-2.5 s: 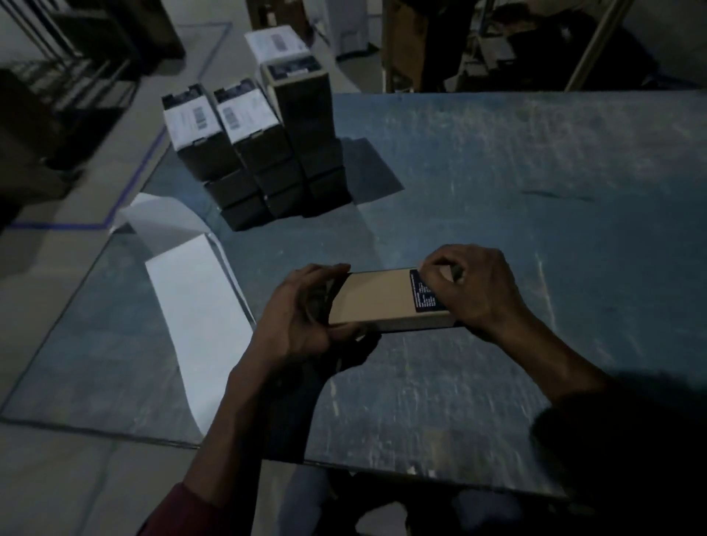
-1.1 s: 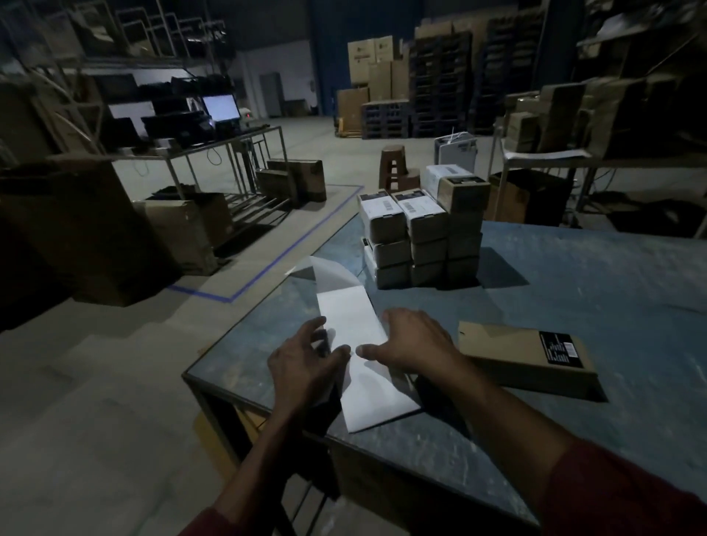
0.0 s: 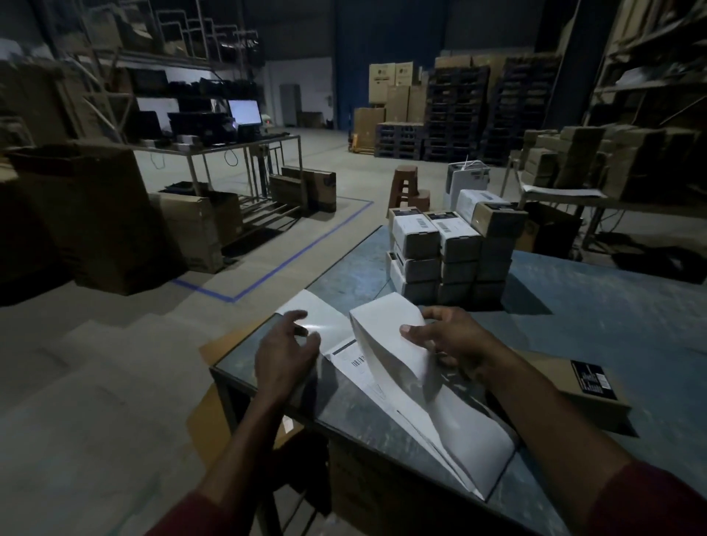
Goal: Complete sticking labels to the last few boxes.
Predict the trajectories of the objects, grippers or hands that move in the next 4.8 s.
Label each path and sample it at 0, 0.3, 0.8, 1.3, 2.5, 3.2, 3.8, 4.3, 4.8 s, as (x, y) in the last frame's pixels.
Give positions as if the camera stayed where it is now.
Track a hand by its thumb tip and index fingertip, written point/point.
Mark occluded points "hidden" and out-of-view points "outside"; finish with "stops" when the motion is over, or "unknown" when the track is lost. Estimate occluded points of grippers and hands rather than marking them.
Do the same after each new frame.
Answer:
folded strip of label backing paper: (409, 387) (408, 394) (396, 385) (372, 347) (378, 347) (374, 350) (373, 348) (380, 350) (384, 368)
white barcode shipping label: (362, 367) (357, 351) (348, 323) (303, 278) (294, 322) (288, 321) (284, 322) (291, 333) (330, 300)
left hand: (315, 328)/(305, 311) (337, 350)/(332, 331) (333, 304)/(325, 308) (283, 255)/(285, 263) (302, 323)/(298, 318) (284, 321)/(291, 323) (289, 323)/(293, 328) (288, 322)/(292, 329) (270, 344)/(270, 354)
right hand: (403, 329)/(403, 319) (407, 366)/(402, 352) (413, 345)/(415, 332) (393, 358)/(401, 368) (298, 308)/(297, 315) (293, 334)/(291, 317) (283, 340)/(292, 322) (308, 327)/(302, 327) (373, 292)/(370, 294)

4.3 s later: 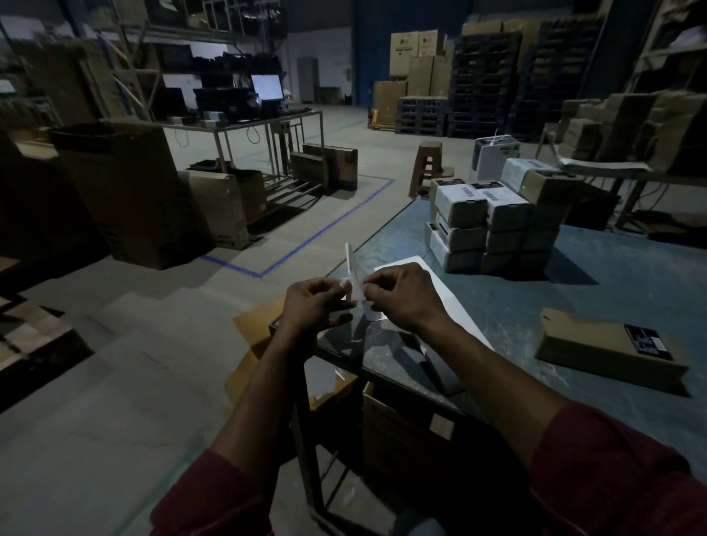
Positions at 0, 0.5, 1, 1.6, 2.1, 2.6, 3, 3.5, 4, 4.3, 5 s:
small brown cardboard box: (610, 348) (610, 348) (610, 348) (610, 348) (610, 348) (614, 351) (649, 387) outside stops
folded strip of label backing paper: (436, 309) (436, 328) (436, 323) (442, 319) stops
white barcode shipping label: (357, 290) (392, 261) (424, 240) (432, 255) (524, 254) (585, 278) (630, 312) (643, 354) (643, 370) stops
left hand: (346, 283)/(349, 290) (325, 305)/(327, 314) (327, 308)/(321, 318) (402, 281)/(370, 246) (525, 294)/(518, 288) (556, 273)/(554, 273) (589, 300)/(590, 301) (610, 345)/(609, 343) (602, 358)/(584, 360) (614, 362)/(593, 363) (616, 374)/(595, 370)
right hand: (366, 288)/(360, 288) (428, 255)/(426, 257) (467, 227)/(464, 228) (482, 242)/(475, 241) (590, 268)/(580, 267) (608, 365)/(610, 298) (669, 397)/(639, 336) (686, 355)/(685, 346) (676, 371)/(689, 365) (681, 379)/(689, 372) (670, 379)/(686, 377)

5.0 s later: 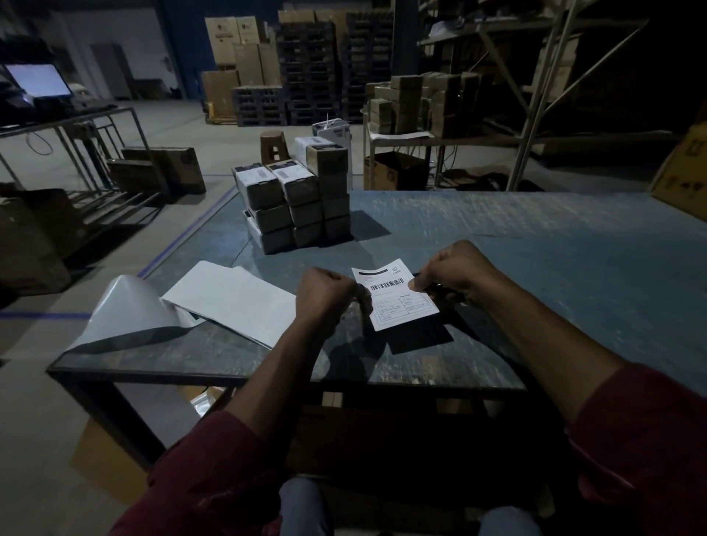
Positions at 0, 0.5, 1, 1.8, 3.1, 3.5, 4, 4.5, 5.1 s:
small brown cardboard box: (418, 304) (418, 304) (418, 304) (409, 297) (408, 250) (412, 254) (416, 259) (405, 254) (420, 270)
white barcode shipping label: (394, 294) (393, 296) (394, 301) (393, 301) (387, 247) (406, 248) (401, 257) (382, 250) (399, 264)
left hand: (370, 300)/(364, 302) (372, 297)/(352, 300) (370, 295)/(345, 287) (356, 301)/(353, 272) (361, 264)/(358, 230) (392, 292)/(399, 221) (377, 272)/(372, 253) (386, 286)/(361, 241) (401, 292)/(381, 246)
right hand: (413, 291)/(422, 286) (408, 290)/(423, 284) (404, 292)/(429, 282) (436, 287)/(413, 264) (434, 278)/(415, 243) (441, 281)/(420, 255) (445, 289)/(426, 269) (433, 284)/(436, 249) (423, 288)/(432, 244)

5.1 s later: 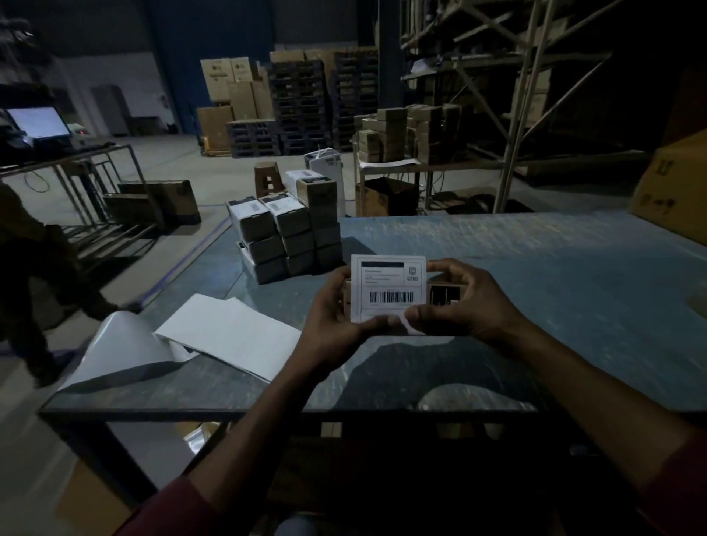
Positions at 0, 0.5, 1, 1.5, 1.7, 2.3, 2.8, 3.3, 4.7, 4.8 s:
small brown cardboard box: (403, 301) (402, 310) (402, 304) (400, 310) (399, 314) (360, 307) (302, 283) (288, 277) stops
white barcode shipping label: (388, 292) (384, 312) (389, 299) (383, 309) (390, 315) (343, 311) (290, 285) (277, 274) stops
left hand: (391, 320)/(370, 275) (379, 296)/(355, 264) (389, 309)/(367, 287) (382, 306)/(366, 294) (368, 297)/(369, 296) (312, 284)/(327, 293) (251, 298)/(247, 296) (240, 320)/(240, 318) (534, 345)/(518, 348) (533, 345)/(516, 351)
right hand: (411, 315)/(419, 271) (410, 315)/(419, 271) (410, 314)/(417, 261) (404, 299)/(427, 256) (416, 289)/(425, 263) (386, 302)/(394, 262) (325, 268)/(334, 269) (302, 253)/(327, 257) outside outside

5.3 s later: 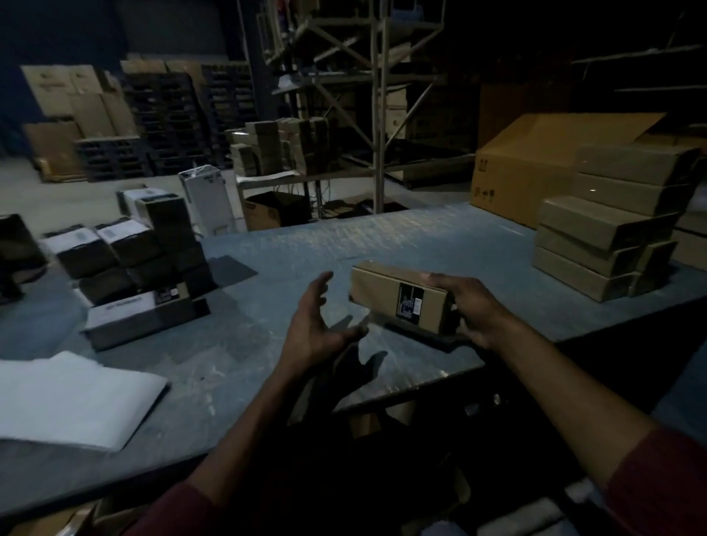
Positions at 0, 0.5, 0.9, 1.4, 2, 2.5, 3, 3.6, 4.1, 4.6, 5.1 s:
small brown cardboard box: (401, 297) (239, 343) (234, 367) stops
folded strip of label backing paper: (72, 400) (72, 400) (72, 400) (72, 400) (116, 364) (102, 356) (113, 326) (64, 397) (45, 428) (36, 456) (25, 462)
left hand: (366, 321)/(335, 273) (204, 348)/(198, 324) (212, 360)/(201, 340) outside outside outside outside outside outside outside outside
right hand: (422, 278)/(416, 287) (277, 280)/(273, 313) (265, 319)/(277, 336) (16, 438)/(64, 368) outside/(40, 365) (32, 366)/(73, 376) (50, 319)/(37, 343) (88, 365)/(84, 372) (27, 378)/outside (38, 388)/outside (40, 387)/outside

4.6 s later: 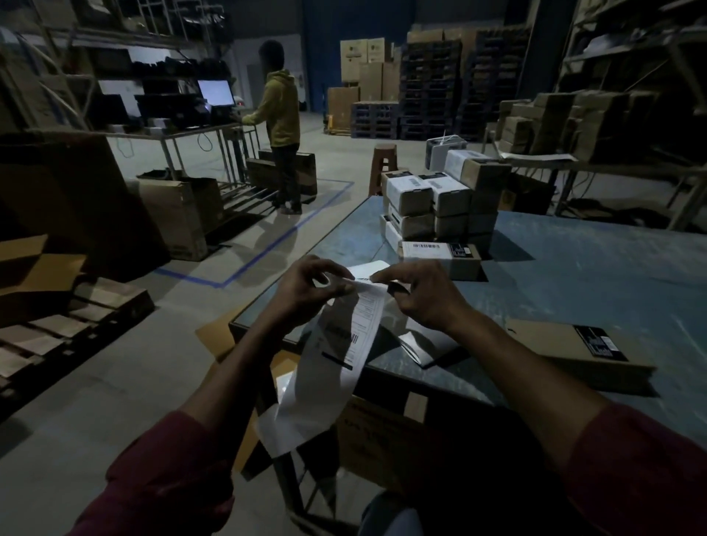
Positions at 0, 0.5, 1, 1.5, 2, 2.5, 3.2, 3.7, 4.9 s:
folded strip of label backing paper: (359, 332) (357, 333) (359, 343) (345, 332) (345, 328) (351, 317) stops
white barcode shipping label: (348, 329) (342, 333) (347, 323) (330, 249) (267, 211) (434, 240) (551, 293) (556, 341) (553, 340)
left hand: (354, 288)/(350, 278) (360, 300)/(361, 280) (355, 281)/(359, 278) (314, 222)/(314, 218) (227, 181)/(230, 191) (391, 257)/(382, 253) (460, 296)/(476, 313) (525, 328)/(497, 294) (524, 328)/(493, 303)
right hand: (394, 290)/(375, 275) (393, 289)/(375, 278) (386, 293)/(374, 288) (393, 308)/(391, 311) (390, 312)/(380, 308) (474, 233)/(456, 248) (595, 303)/(601, 268) (601, 343)/(582, 299) (593, 339)/(600, 324)

